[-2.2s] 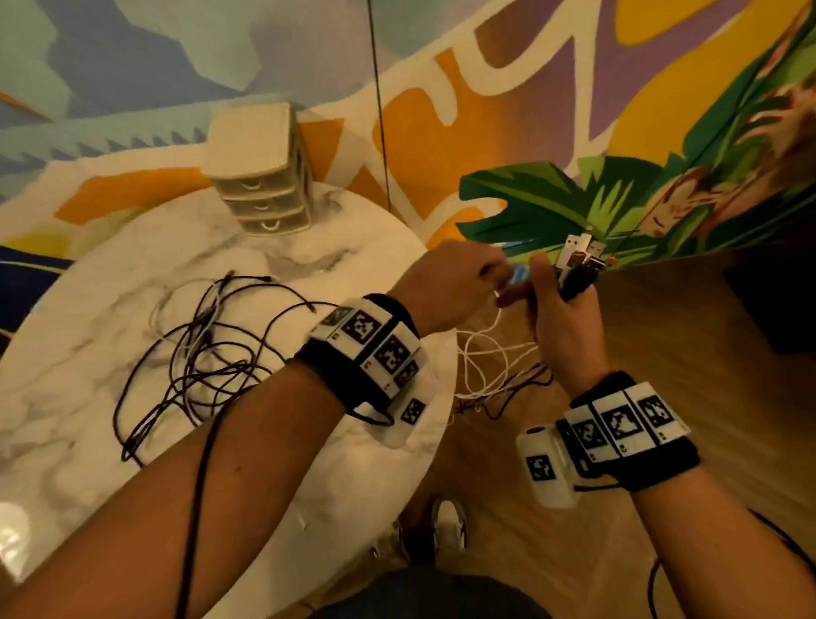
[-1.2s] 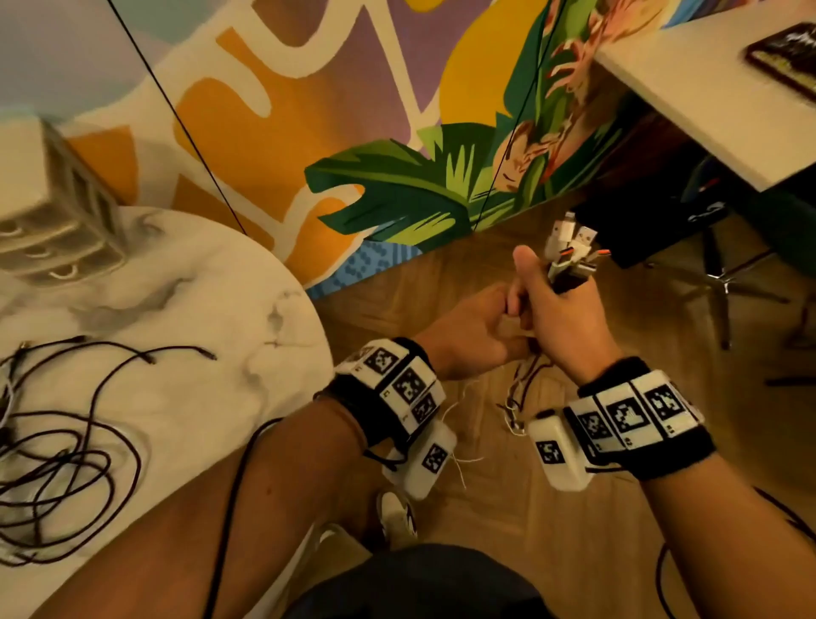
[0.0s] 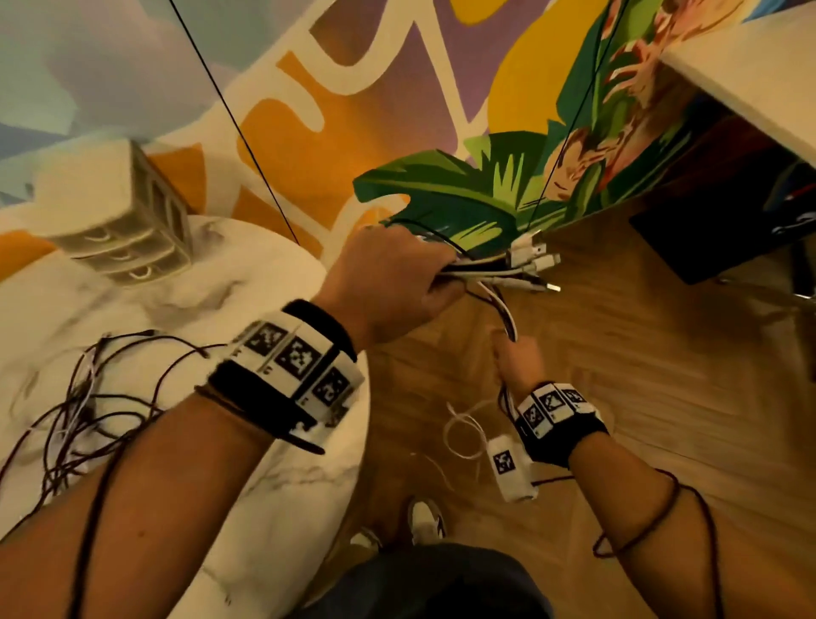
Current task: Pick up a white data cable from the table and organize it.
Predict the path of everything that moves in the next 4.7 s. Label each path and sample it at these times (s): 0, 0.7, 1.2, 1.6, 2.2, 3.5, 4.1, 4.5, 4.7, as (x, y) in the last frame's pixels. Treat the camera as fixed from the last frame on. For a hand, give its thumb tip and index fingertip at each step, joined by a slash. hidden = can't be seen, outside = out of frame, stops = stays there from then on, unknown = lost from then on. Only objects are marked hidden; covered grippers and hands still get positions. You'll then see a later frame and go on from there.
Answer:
bundle of black and white cables: (469, 268) (497, 195) (422, 152) (401, 150) (413, 143) (454, 165) (448, 174) (492, 216) (507, 222)
left hand: (469, 266)/(437, 284) (509, 196)/(489, 196) (422, 142)/(402, 140) (405, 151)/(384, 147) (413, 147)/(399, 147) (474, 165)/(460, 177) (453, 176)/(448, 179) (491, 228)/(478, 224) (503, 233)/(498, 228)
right hand: (492, 330)/(492, 352) (453, 354)/(469, 369) (494, 426)/(505, 422) (538, 408)/(545, 435) (538, 473)/(547, 469) (416, 337)/(408, 341) (531, 363)/(530, 352) (509, 355)/(510, 363) (450, 310)/(451, 268)

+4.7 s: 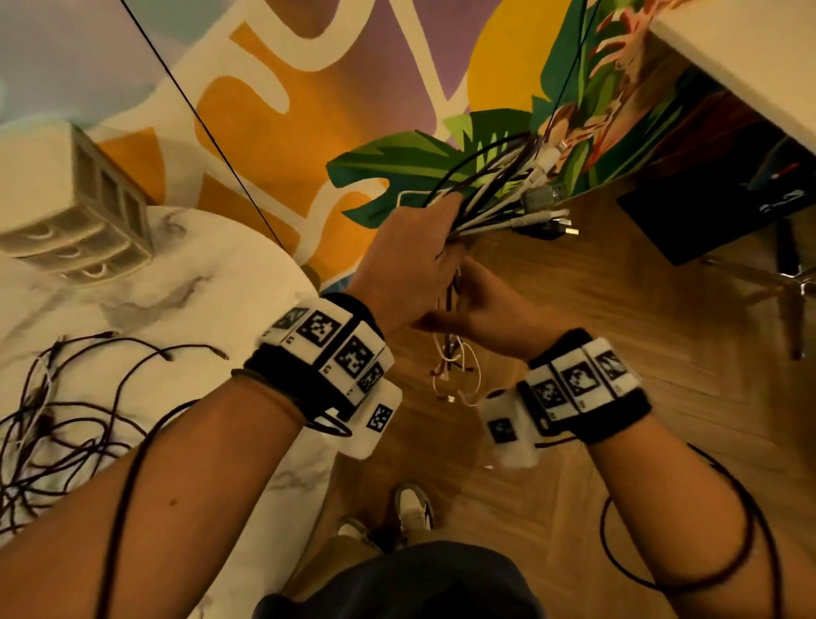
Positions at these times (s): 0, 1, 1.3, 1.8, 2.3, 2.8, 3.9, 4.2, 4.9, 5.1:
bundle of black and white cables: (472, 217) (418, 292) (419, 325) (362, 391) (295, 434) (288, 465) (245, 490) (234, 468) (169, 472) (218, 432)
white data cable: (36, 396) (36, 396) (36, 396) (36, 396) (36, 396) outside outside outside outside outside
left hand: (468, 229)/(463, 223) (429, 328)/(443, 315) (411, 368)/(424, 351) (351, 383)/(338, 376) (251, 448)/(257, 412) (200, 601)/(206, 581) (182, 490)/(196, 474) (211, 543)/(218, 510) (125, 492)/(134, 473) (153, 510)/(160, 503)
right hand: (413, 313)/(413, 268) (407, 305)/(373, 296) (376, 320)/(350, 352) (310, 408)/(312, 404) (274, 455)/(256, 481) (257, 478)/(257, 528) (204, 509)/(198, 499) (198, 449)/(182, 508) (113, 474)/(120, 533) (171, 441)/(156, 474)

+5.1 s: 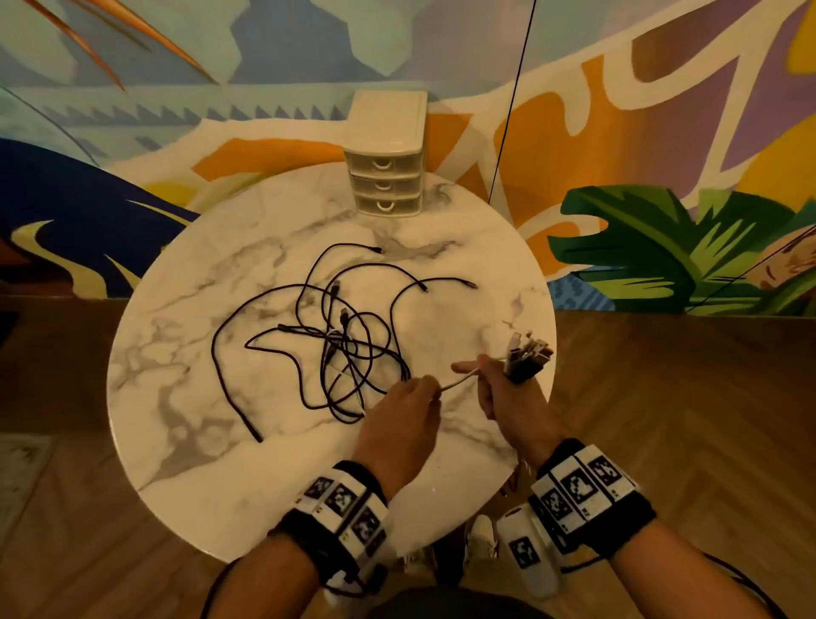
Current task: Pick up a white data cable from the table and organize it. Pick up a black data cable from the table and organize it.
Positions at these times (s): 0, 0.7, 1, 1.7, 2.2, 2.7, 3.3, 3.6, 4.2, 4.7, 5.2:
bundle of black and white cables: (523, 365) (606, 353) (633, 350) (697, 365) (804, 404) outside outside (809, 269) outside (751, 383) (620, 467)
white data cable: (453, 382) (431, 319) (443, 313) (480, 413) (669, 401) (642, 383) hidden hidden hidden hidden hidden
left hand: (438, 400)/(436, 397) (361, 337)/(356, 358) (373, 314)/(376, 329) (454, 319)/(455, 353) (617, 458)/(609, 431) (620, 407)/(609, 383) outside outside outside (721, 434)/(719, 395) (769, 372)/(729, 343)
right hand: (481, 354)/(456, 373) (575, 318)/(536, 318) (600, 314)/(556, 312) (666, 329)/(620, 328) (757, 364)/(694, 367) outside/(765, 370) (653, 416)/(690, 446) (631, 439)/(634, 469) (635, 449)/(629, 417) (701, 360)/(652, 367) (626, 330)/(618, 348)

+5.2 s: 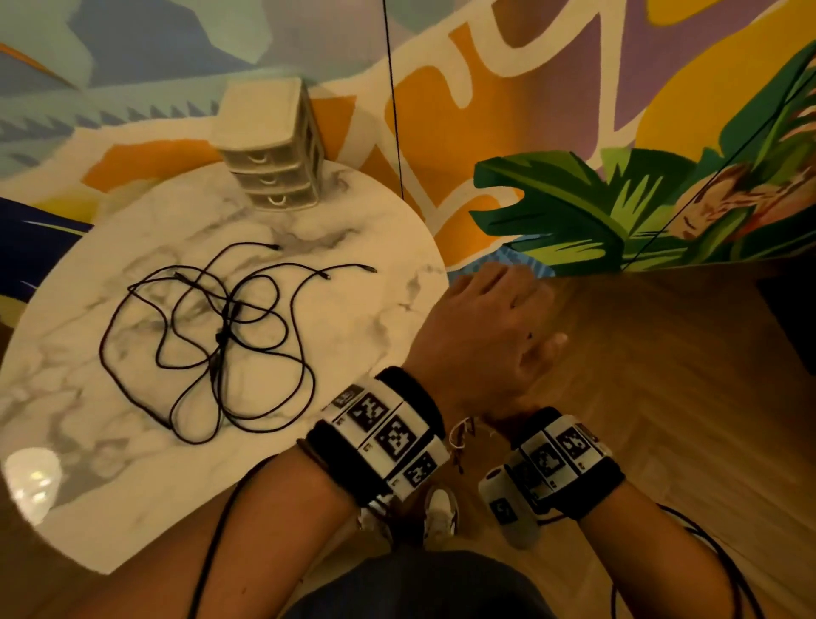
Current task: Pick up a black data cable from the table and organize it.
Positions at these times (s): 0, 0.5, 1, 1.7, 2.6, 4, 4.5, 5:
bundle of black and white cables: (462, 437) (431, 361) (382, 370) (370, 355) (406, 356) (574, 316) (635, 334) (633, 291)
dark data cable with reddish tip: (293, 316) (293, 316) (292, 337) (311, 328) (341, 342) (377, 346) (499, 467) hidden
left hand: (556, 332)/(537, 306) (389, 331)/(384, 313) (307, 382)/(300, 383) (314, 404)/(312, 404) (295, 294)/(296, 307) (274, 318)/(282, 345) (422, 514)/(425, 491) (605, 316)/(616, 330)
right hand: (456, 304)/(467, 321) (395, 361)/(391, 397) (349, 369)/(345, 415) (343, 358)/(337, 386) (384, 352)/(385, 371) (532, 273)/(525, 323) (587, 295)/(582, 345) (594, 290)/(549, 285)

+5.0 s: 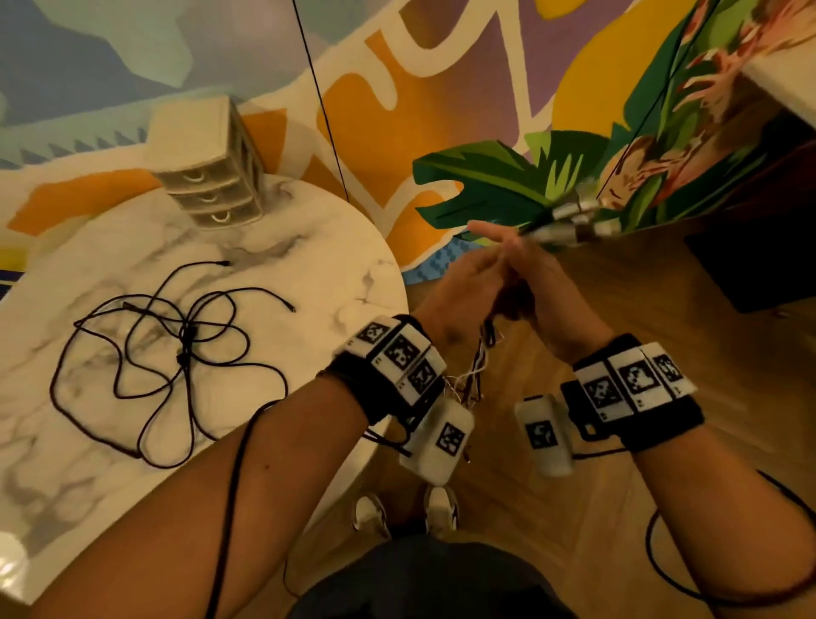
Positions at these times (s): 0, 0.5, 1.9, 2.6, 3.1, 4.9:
bundle of black and white cables: (535, 234) (462, 203) (441, 87) (476, 186) (442, 213) (409, 327)
left hand: (518, 261)/(532, 272) (463, 190)/(431, 208) (460, 53)/(455, 70) (487, 183)/(485, 174) (436, 202)/(446, 216) (373, 305)/(367, 301)
right hand: (503, 238)/(468, 242) (490, 373)/(492, 391) (508, 315)/(505, 334) (471, 356)/(484, 310) (505, 306)/(514, 333) (384, 332)/(367, 352)

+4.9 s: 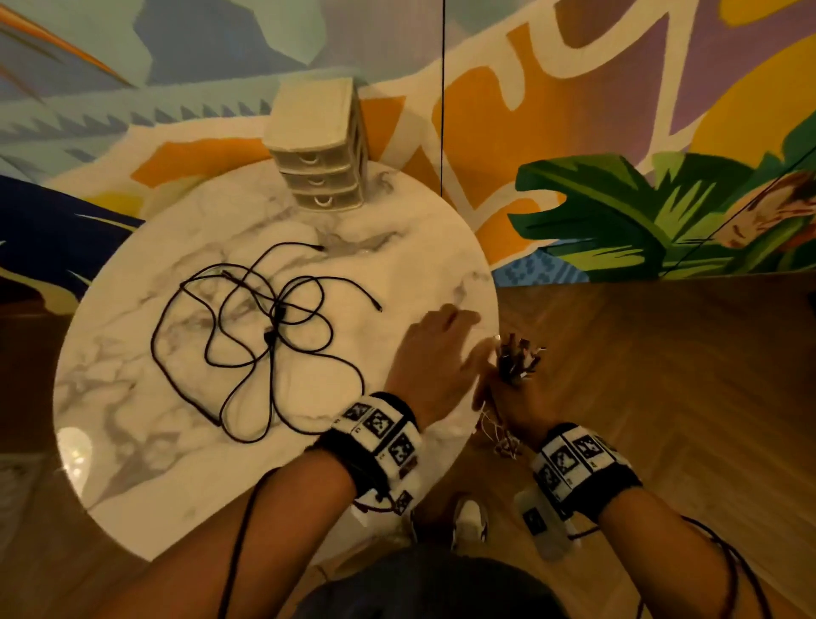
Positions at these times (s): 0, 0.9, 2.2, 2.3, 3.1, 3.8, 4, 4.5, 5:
bundle of black and white cables: (513, 365) (443, 380) (468, 363) (491, 355) (480, 332) (678, 328) (731, 361) (780, 383) (793, 380)
black data cable: (227, 299) (247, 356) (317, 375) (348, 385) (330, 369) (488, 377) (527, 386) (601, 462) (668, 405)
left hand: (490, 341)/(477, 331) (291, 400)/(281, 405) (406, 347)/(413, 335) (413, 414)/(412, 415) (395, 371)/(391, 371) (426, 421)/(402, 451) (448, 423)/(423, 434) (508, 528)/(468, 518) (714, 374)/(705, 377)
right hand: (483, 363)/(463, 382) (410, 387)/(387, 416) (425, 354)/(401, 391) (446, 342)/(426, 374) (439, 317)/(403, 338) (644, 289)/(627, 314) (697, 322)/(673, 347) (746, 353)/(727, 373) (735, 343)/(723, 394)

